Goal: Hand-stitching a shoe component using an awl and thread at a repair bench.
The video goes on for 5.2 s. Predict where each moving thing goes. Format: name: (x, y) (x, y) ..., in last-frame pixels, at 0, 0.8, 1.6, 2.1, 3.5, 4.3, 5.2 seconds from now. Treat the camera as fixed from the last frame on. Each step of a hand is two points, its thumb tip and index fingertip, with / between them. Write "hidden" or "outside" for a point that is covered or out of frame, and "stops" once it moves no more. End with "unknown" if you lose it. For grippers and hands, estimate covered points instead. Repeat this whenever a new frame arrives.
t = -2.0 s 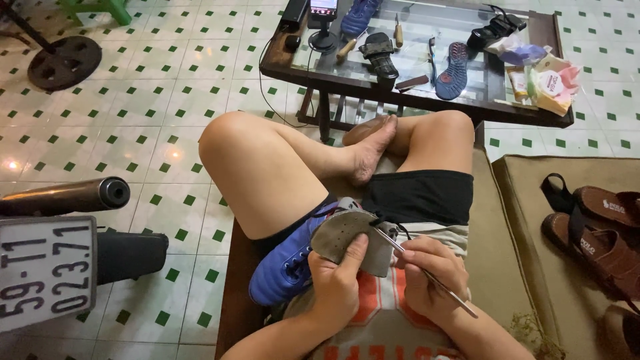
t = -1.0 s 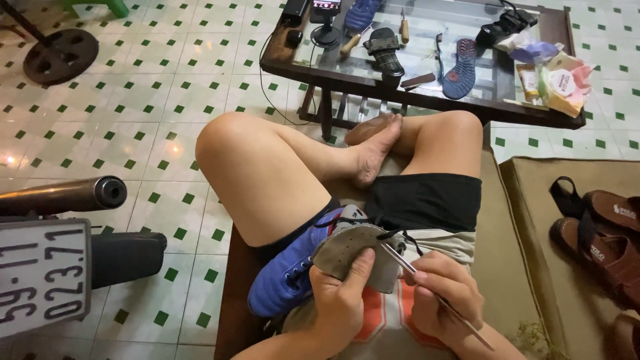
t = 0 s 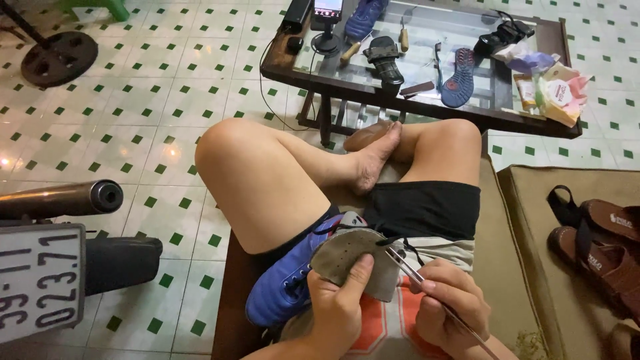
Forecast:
left hand: (368, 256)/(374, 251) (370, 258)/(379, 249) (370, 260)/(376, 258) (371, 260)/(378, 258) (375, 260)/(382, 269) (374, 262)/(382, 268) (374, 261)/(379, 260)

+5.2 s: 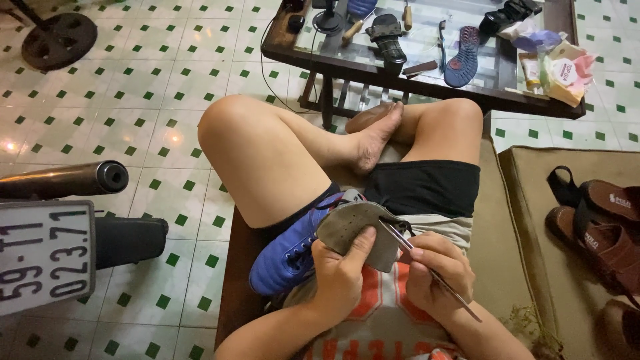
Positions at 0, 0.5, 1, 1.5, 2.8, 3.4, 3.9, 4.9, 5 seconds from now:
grey perforated insole piece: (359, 235) (359, 234) (360, 235) (360, 235) (361, 235) (361, 234) (362, 236) (355, 250) (353, 257)
long metal tweezers: (430, 270) (431, 270) (431, 268) (433, 270) (432, 271) (433, 271) (436, 273) (423, 281) (423, 286)
left hand: (372, 228)/(377, 227) (370, 227)/(376, 228) (371, 227)/(376, 224) (371, 226)/(375, 229) (374, 229)/(379, 228) (372, 228)/(378, 227) (374, 229)/(380, 222) (367, 241)/(372, 238) (368, 248)/(374, 243)
right hand: (418, 265)/(417, 256) (420, 263)/(419, 254) (418, 262)/(416, 252) (420, 265)/(419, 253) (418, 265)/(414, 252) (423, 268)/(420, 257) (423, 270)/(423, 258) (414, 283)/(410, 268) (416, 292)/(415, 277)

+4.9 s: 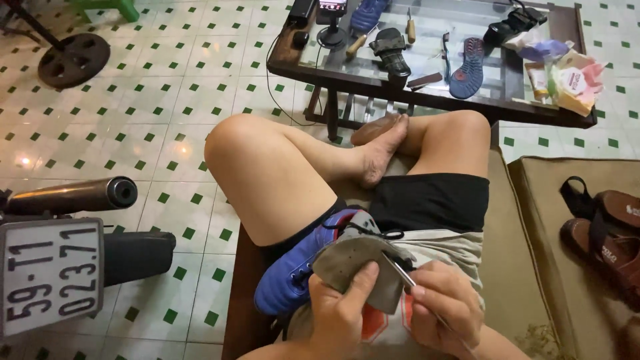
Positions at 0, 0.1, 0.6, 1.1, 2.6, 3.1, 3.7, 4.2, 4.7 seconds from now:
grey perforated insole piece: (360, 272) (358, 280) (359, 288) (350, 280) (352, 279) (355, 285) (352, 281) (352, 275) (351, 272)
long metal tweezers: (430, 306) (430, 312) (429, 320) (429, 317) (433, 321) (431, 319) (433, 322) (432, 321) (429, 313)
left hand: (372, 263)/(378, 259) (372, 271)/(379, 265) (378, 298)/(372, 256) (369, 283)/(375, 252) (366, 278)/(362, 257) (371, 281)/(384, 266) (370, 278)/(381, 260) (367, 271)/(368, 254) (366, 271)/(361, 257)
right hand: (421, 308)/(417, 292) (423, 319)/(421, 302) (420, 323)/(414, 309) (423, 323)/(419, 307) (422, 317)/(417, 301) (415, 310)/(411, 298) (422, 313)/(416, 302) (421, 317)/(414, 302) (415, 310)/(414, 295)

